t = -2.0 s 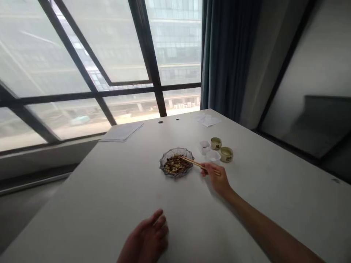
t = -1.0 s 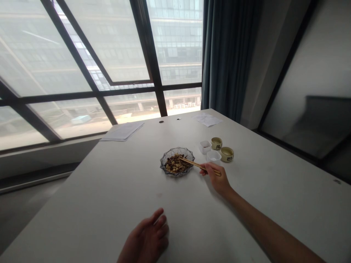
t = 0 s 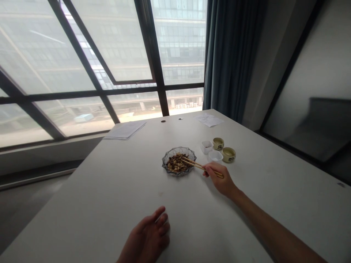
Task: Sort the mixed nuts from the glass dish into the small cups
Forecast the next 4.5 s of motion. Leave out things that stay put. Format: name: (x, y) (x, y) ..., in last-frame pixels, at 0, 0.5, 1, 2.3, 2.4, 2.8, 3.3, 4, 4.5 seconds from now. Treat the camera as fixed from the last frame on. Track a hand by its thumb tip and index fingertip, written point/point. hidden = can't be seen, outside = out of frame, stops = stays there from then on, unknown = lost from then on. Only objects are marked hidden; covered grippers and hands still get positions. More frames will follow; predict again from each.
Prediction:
pair of wooden chopsticks: (203, 167) (202, 168) (203, 166) (204, 168) (204, 169) (205, 167) (215, 158) (226, 155) (209, 164)
right hand: (206, 167)/(202, 172) (207, 166)/(202, 169) (209, 165)/(204, 168) (209, 167)/(205, 170) (208, 166)/(204, 170) (209, 164)/(204, 167) (224, 155)/(217, 157) (232, 153)/(226, 154) (212, 162)/(208, 164)

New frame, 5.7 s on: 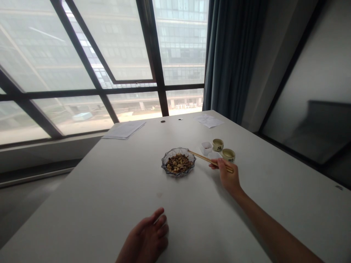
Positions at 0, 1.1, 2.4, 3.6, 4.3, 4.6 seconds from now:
pair of wooden chopsticks: (211, 161) (221, 156) (203, 165) (206, 166) (196, 173) (197, 171)
right hand: (218, 158)/(212, 160) (229, 156)/(223, 157) (210, 164)/(204, 167) (213, 165)/(207, 168) (200, 172)/(196, 177) (200, 173)/(195, 175)

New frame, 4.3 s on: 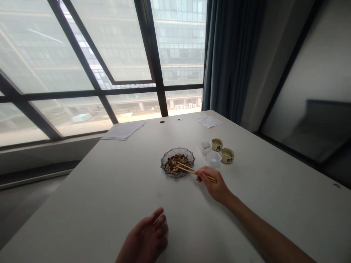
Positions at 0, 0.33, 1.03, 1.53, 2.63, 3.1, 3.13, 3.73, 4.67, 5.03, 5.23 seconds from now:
pair of wooden chopsticks: (196, 172) (196, 171) (209, 162) (244, 153) (200, 167) (199, 168) (199, 168) (218, 157) (211, 163) (202, 164) (200, 164)
pale nut: hidden hidden (186, 151) (211, 154) hidden hidden hidden hidden hidden hidden hidden
right hand: (200, 172)/(196, 177) (199, 173)/(194, 175) (216, 160)/(209, 162) (251, 145)/(247, 149) (206, 163)/(200, 166) (206, 166)/(199, 167) (206, 166)/(199, 167) (228, 154)/(220, 157) (217, 159)/(210, 161) (205, 162)/(201, 164) (203, 161)/(198, 164)

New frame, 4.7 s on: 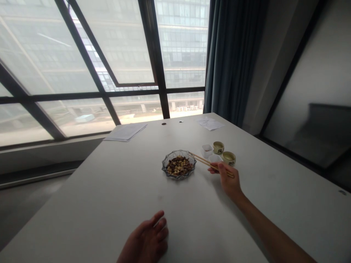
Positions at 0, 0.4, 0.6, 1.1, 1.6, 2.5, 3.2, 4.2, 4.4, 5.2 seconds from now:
pair of wooden chopsticks: (213, 166) (203, 167) (201, 167) (203, 166) (205, 164) (226, 159) (202, 171) (201, 170) (201, 170) (214, 161)
right hand: (219, 162)/(212, 164) (206, 165)/(202, 167) (204, 163)/(199, 166) (205, 162)/(201, 166) (209, 160)/(204, 164) (233, 157)/(226, 158) (206, 169)/(201, 173) (207, 167)/(202, 170) (208, 166)/(203, 169) (224, 160)/(218, 162)

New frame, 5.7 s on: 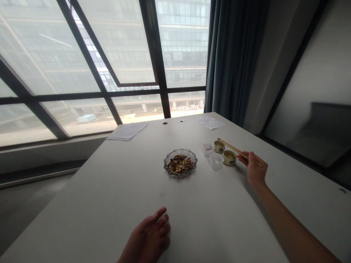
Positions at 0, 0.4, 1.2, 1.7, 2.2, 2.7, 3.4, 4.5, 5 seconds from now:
pair of wooden chopsticks: (240, 153) (241, 154) (240, 154) (240, 154) (218, 160) (207, 170) (208, 169) (225, 157) (225, 157)
right hand: (250, 151)/(243, 153) (250, 152)/(244, 154) (249, 152)/(244, 154) (249, 152)/(243, 154) (227, 158)/(220, 160) (215, 163)/(210, 169) (215, 162)/(210, 167) (236, 154)/(227, 157) (235, 153)/(227, 157)

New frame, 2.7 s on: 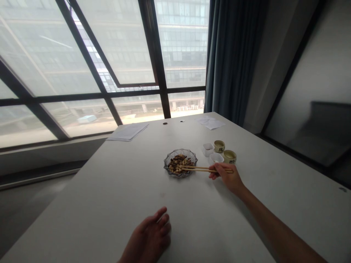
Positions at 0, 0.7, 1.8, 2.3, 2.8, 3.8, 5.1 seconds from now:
pair of wooden chopsticks: (207, 169) (208, 168) (225, 157) (225, 157) (209, 169) (229, 156) (205, 167)
right hand: (215, 163)/(210, 169) (215, 161)/(210, 167) (236, 153)/(227, 157) (235, 153)/(227, 156) (214, 162)/(209, 169) (237, 153)/(230, 155) (209, 162)/(205, 169)

